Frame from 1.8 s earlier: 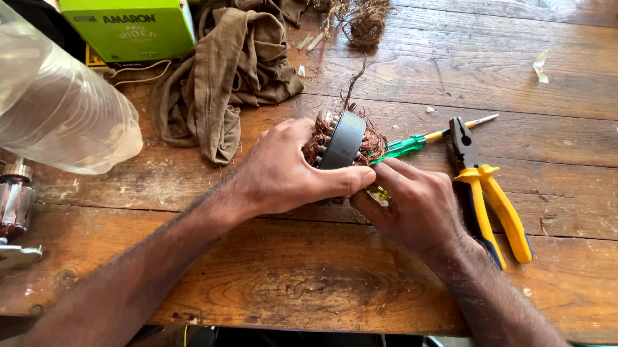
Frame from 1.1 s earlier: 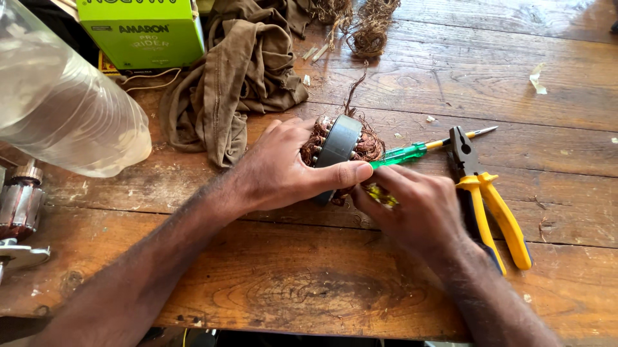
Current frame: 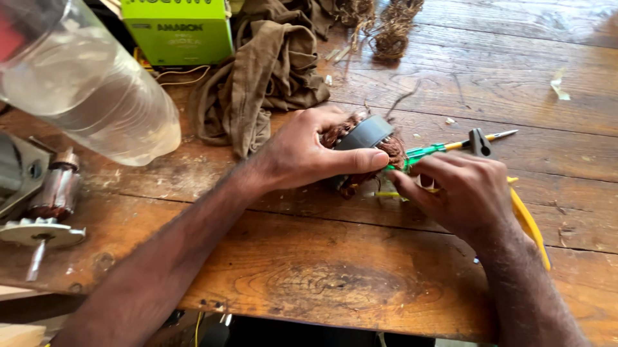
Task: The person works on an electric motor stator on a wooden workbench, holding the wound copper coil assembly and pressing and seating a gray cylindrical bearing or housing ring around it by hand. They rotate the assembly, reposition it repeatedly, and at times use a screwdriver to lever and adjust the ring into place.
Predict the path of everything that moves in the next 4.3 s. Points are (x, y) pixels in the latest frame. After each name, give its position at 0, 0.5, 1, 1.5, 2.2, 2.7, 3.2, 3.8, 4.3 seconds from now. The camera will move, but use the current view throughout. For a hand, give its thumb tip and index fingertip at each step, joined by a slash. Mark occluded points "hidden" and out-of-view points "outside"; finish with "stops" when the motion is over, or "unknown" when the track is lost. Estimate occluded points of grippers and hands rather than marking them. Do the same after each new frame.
left hand: (374, 167)/(367, 136) (377, 162)/(364, 149) (383, 152)/(366, 133) (383, 160)/(370, 136) (383, 163)/(377, 134) (382, 161)/(373, 132) (380, 160)/(374, 131) (379, 160)/(372, 127) (374, 160)/(367, 128)
right hand: (397, 177)/(414, 177) (362, 203)/(378, 184) (338, 213)/(355, 180) (336, 215)/(356, 171) (330, 209)/(357, 154) (338, 215)/(359, 148) (334, 208)/(353, 156) (335, 210)/(357, 152) (334, 214)/(353, 162)

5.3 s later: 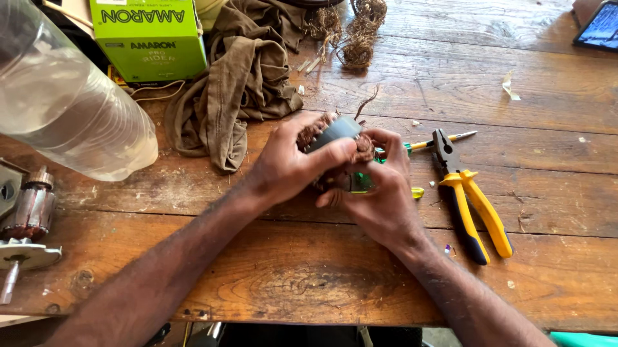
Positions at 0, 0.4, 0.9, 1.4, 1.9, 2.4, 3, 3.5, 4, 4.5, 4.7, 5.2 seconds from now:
motor stator with gray ring and copper windings: (334, 145) (320, 150) (319, 153) (321, 150) (321, 154) (324, 158) (328, 159) (329, 163) (332, 165) (334, 160) (340, 162) (340, 163)
left hand: (347, 152)/(341, 141) (284, 111)/(315, 129) (307, 143)/(316, 88) (326, 130)/(336, 99) (321, 147)/(338, 110) (327, 143)/(347, 108) (330, 137)/(347, 109) (326, 135)/(347, 117) (333, 134)/(351, 117) (330, 132)/(347, 107) (331, 141)/(349, 113) (333, 138)/(354, 114)
right hand: (315, 207)/(334, 177) (337, 180)/(341, 163) (345, 171)/(351, 160) (340, 169)/(346, 158) (344, 167)/(348, 155) (342, 165)/(357, 158) (347, 158)/(355, 115) (349, 150)/(353, 110) (356, 146)/(361, 118) (354, 139)/(355, 110) (354, 138)/(360, 112) (359, 143)/(364, 117)

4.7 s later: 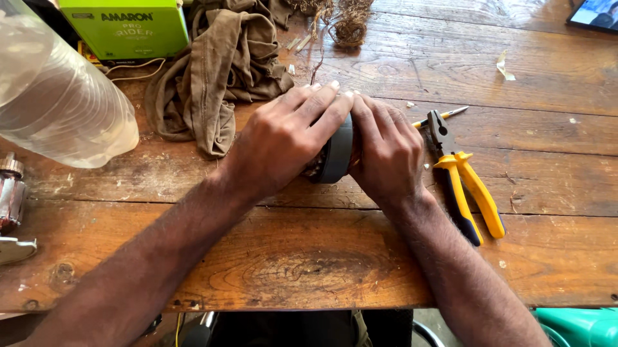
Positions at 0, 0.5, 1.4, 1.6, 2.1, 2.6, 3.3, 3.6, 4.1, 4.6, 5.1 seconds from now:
motor stator with gray ring and copper windings: (333, 146) (332, 147) (334, 145) (334, 144) (336, 144) (340, 147) (335, 151) (340, 152) (346, 152) stops
left hand: (323, 124)/(342, 94) (326, 121)/(347, 96) (326, 122)/(337, 90) (328, 123)/(338, 89) (330, 131)/(339, 91) (326, 129)/(344, 97) (325, 124)/(344, 93) (328, 130)/(348, 100) (336, 136)/(357, 102) stops
right hand: (347, 121)/(353, 93) (352, 126)/(357, 99) (338, 131)/(353, 97) (339, 129)/(353, 96) (338, 136)/(353, 99) (345, 130)/(354, 94) (351, 133)/(356, 100) (342, 136)/(355, 106) (351, 134)/(361, 104) (350, 134)/(360, 105) (348, 139)/(360, 105)

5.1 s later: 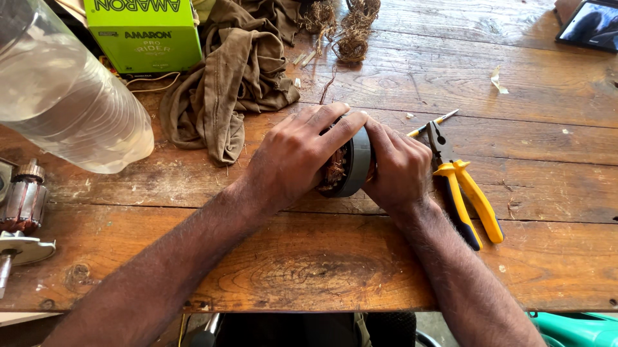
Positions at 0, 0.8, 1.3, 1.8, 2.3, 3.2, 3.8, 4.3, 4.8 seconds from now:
left hand: (339, 148)/(361, 113) (323, 135)/(349, 103) (332, 130)/(350, 103) (333, 136)/(355, 105) (339, 135)/(356, 104) (349, 148)/(355, 102) (322, 136)/(337, 106) (337, 146)/(345, 109) (337, 148)/(346, 105)
right hand: (350, 148)/(362, 116) (347, 146)/(362, 109) (337, 148)/(361, 111) (339, 148)/(361, 109) (343, 147)/(363, 110) (348, 142)/(364, 107) (358, 141)/(355, 103) (344, 144)/(360, 106) (344, 145)/(359, 107)

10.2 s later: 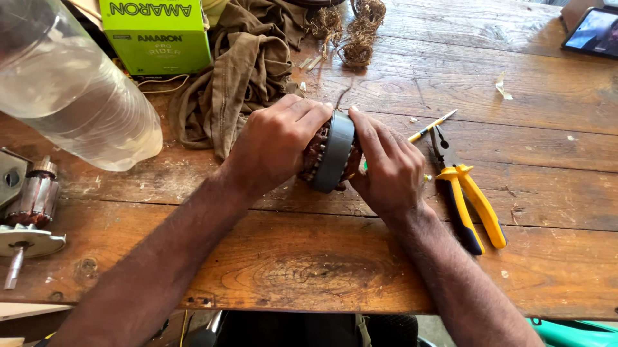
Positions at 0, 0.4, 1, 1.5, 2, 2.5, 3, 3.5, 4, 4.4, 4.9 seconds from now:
left hand: (322, 132)/(328, 107) (315, 127)/(326, 100) (324, 135)/(332, 107) (289, 95)/(306, 67) (331, 123)/(334, 91) (343, 128)/(322, 80) (345, 128)/(326, 89) (345, 127)/(326, 94) (346, 130)/(329, 102) (311, 101)/(313, 89) (316, 140)/(325, 97)
right hand: (347, 149)/(355, 109) (350, 143)/(356, 107) (334, 149)/(359, 109) (356, 146)/(369, 113) (356, 148)/(367, 118) (357, 147)/(366, 120) (357, 147)/(365, 121) (356, 149)/(366, 121) (350, 159)/(366, 115) (347, 151)/(362, 113) (344, 142)/(356, 98)

